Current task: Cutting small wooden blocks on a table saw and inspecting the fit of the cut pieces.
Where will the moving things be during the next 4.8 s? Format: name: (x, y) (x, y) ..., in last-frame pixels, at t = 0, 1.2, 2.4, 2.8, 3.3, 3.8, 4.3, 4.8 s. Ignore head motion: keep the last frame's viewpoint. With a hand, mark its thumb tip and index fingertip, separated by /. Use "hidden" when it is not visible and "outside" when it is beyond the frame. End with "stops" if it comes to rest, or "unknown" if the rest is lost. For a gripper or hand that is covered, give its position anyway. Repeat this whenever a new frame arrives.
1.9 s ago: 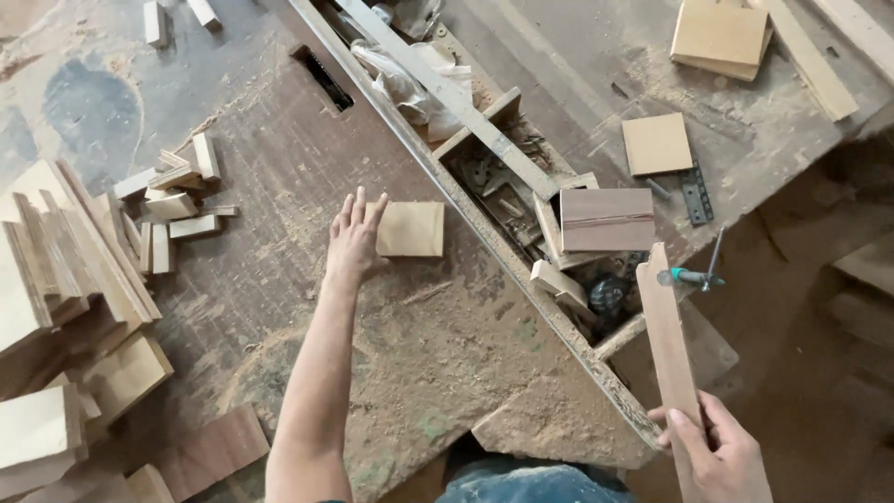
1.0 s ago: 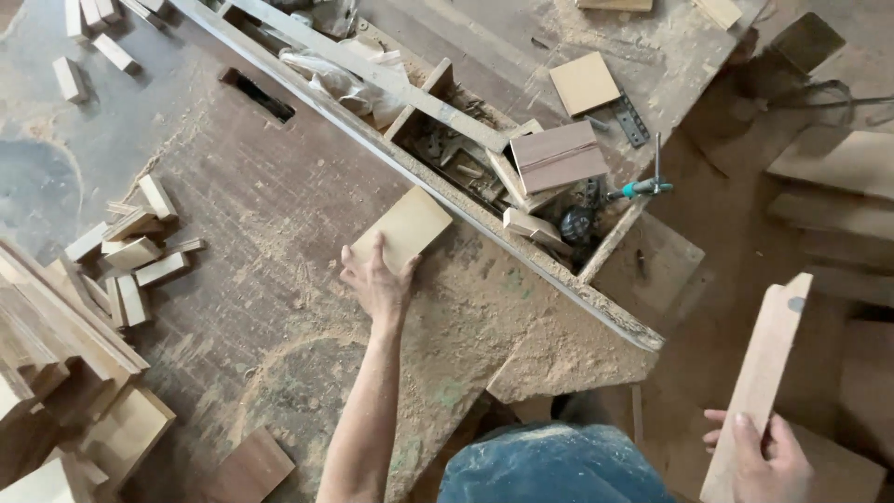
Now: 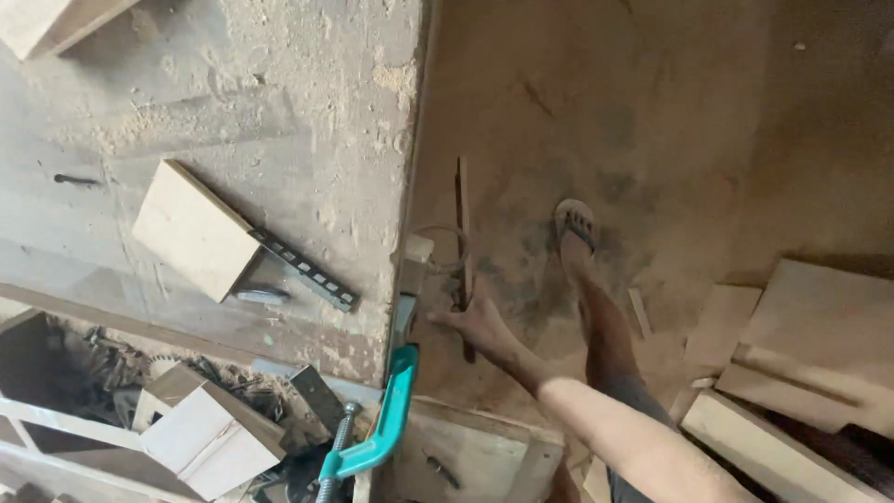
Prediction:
notched wooden push stick: (464, 258) outside outside (145, 497) (16, 475) outside outside outside
pale plywood board: hidden (183, 490) (167, 498) (93, 459) (7, 421) outside outside outside
left hand: (241, 449)/(226, 434) outside/(187, 494) outside (143, 479)/(100, 471) (70, 439)/(21, 433) (32, 438)/outside (7, 436)/outside (47, 453)/(2, 446)
right hand: (425, 313)/(454, 282) outside outside outside outside/(71, 499) (21, 496)/(29, 492) outside outside

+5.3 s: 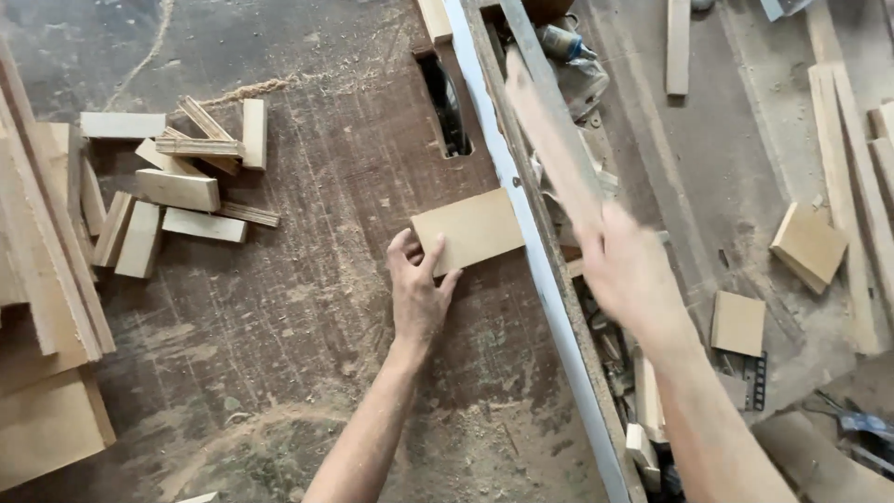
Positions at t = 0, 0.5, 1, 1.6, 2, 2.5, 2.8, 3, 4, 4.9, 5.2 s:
notched wooden push stick: (556, 156) (560, 305) (532, 226) (508, 164) (480, 76) (572, 301) (560, 304) (549, 271) (507, 160) (569, 282) (556, 298)
pale plywood board: (467, 232) (469, 225) (443, 153) (418, 98) (418, 194) (480, 223) (479, 220) (468, 192) (427, 93) (491, 215) (489, 212)
left hand: (457, 272)/(440, 237) (449, 266)/(444, 243) (424, 197)/(418, 174) (403, 138)/(398, 115) (397, 227)/(397, 215) (467, 263)/(460, 250) (466, 260)/(462, 248) (455, 231)/(451, 219) (418, 128)/(416, 119) (481, 253)/(481, 246) (482, 248)/(478, 246)
right hand: (577, 232)/(586, 250) (584, 368)/(595, 372) (550, 290)/(564, 292) (531, 218)/(543, 223) (506, 134)/(516, 112) (603, 360)/(615, 369) (582, 370)/(595, 370) (571, 336)/(585, 338) (527, 210)/(540, 213) (595, 346)/(608, 347) (581, 361)/(594, 367)

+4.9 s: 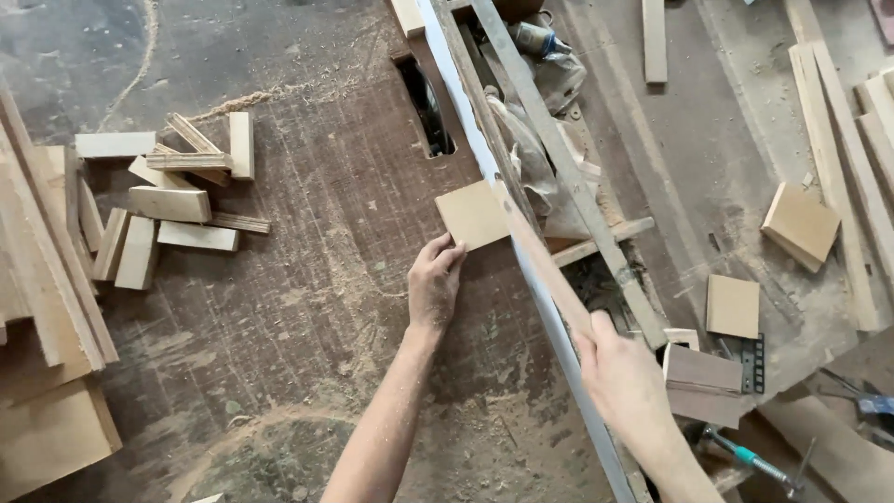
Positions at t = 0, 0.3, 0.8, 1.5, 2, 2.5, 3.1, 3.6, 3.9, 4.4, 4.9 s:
notched wooden push stick: (550, 277) (541, 293) (515, 226) (495, 181) (463, 103) (535, 156) (532, 259) (510, 217) (506, 211) (507, 212) (512, 221)
pale plywood board: (474, 215) (470, 212) (444, 151) (426, 112) (391, 142) (478, 208) (470, 179) (452, 143) (448, 140) (449, 142) (452, 150)
left hand: (466, 253)/(466, 246) (466, 247)/(463, 246) (435, 183)/(434, 184) (421, 148)/(411, 143) (390, 182)/(380, 168) (478, 243)/(476, 237) (473, 216)/(453, 209) (451, 186)/(408, 130) (446, 183)/(417, 124) (450, 179)/(444, 161) (450, 187)/(447, 172)
right hand: (578, 338)/(592, 339) (569, 354)/(582, 360) (537, 284)/(550, 287) (521, 236)/(533, 243) (489, 149)/(505, 154) (553, 234)/(570, 240) (558, 321)/(569, 324) (533, 276)/(548, 280) (531, 270)/(548, 277) (531, 272)/(546, 279) (537, 280)/(552, 286)

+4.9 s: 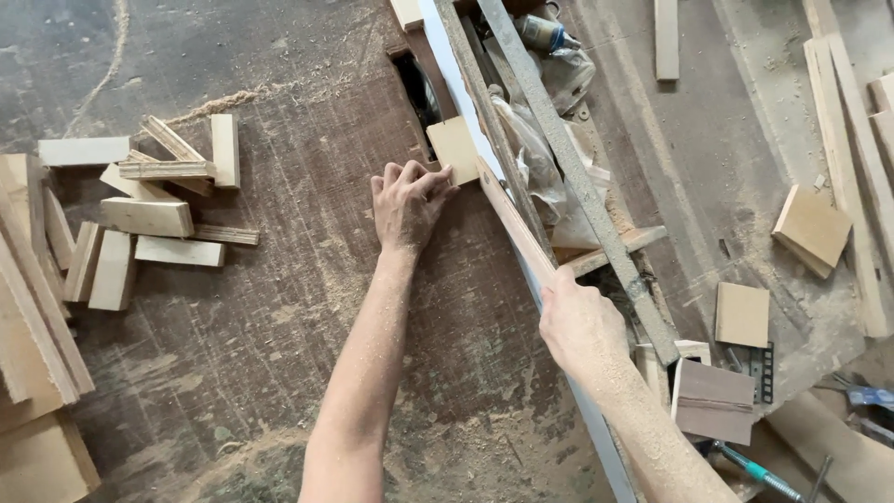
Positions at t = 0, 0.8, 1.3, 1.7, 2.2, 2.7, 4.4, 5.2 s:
notched wooden push stick: (520, 231) (515, 212) (509, 196) (505, 181) (500, 172) (485, 139) hidden (655, 476)
pale plywood board: (454, 151) (454, 138) (448, 125) (440, 114) (435, 106) (401, 120) (229, 208) (229, 208)
brown plywood board: hidden hidden hidden hidden hidden hidden outside (483, 302)
left hand: (452, 191)/(449, 175) (452, 179)/(443, 155) (447, 162)/(434, 146) (438, 147)/(428, 131) (435, 141)/(413, 104) (404, 152)/(362, 103) outside (516, 336)/(488, 257)
right hand: (547, 294)/(561, 300) (542, 278)/(559, 283) (538, 255)/(554, 265) (533, 240)/(551, 249) (531, 229)/(547, 239) (513, 187)/(531, 194) unknown

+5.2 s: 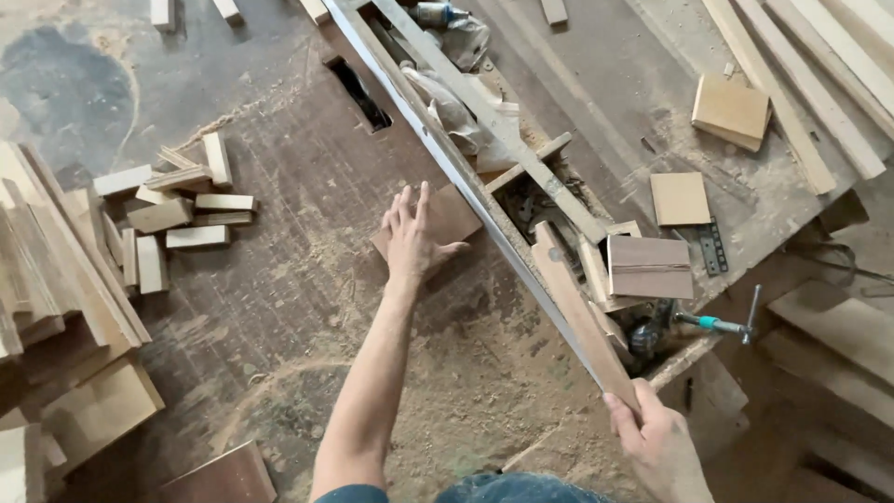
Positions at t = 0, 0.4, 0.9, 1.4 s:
notched wooden push stick: (585, 324) (532, 279) (490, 220) (445, 153)
brown plywood board: (430, 226) (437, 220) (407, 184) (373, 128)
left hand: (466, 251)/(424, 188) (440, 254)/(417, 213) (415, 217)/(392, 177) (380, 161)/(354, 119)
right hand: (613, 401)/(622, 420) (561, 333)/(576, 339) (522, 267)/(536, 271) (475, 194)/(488, 200)

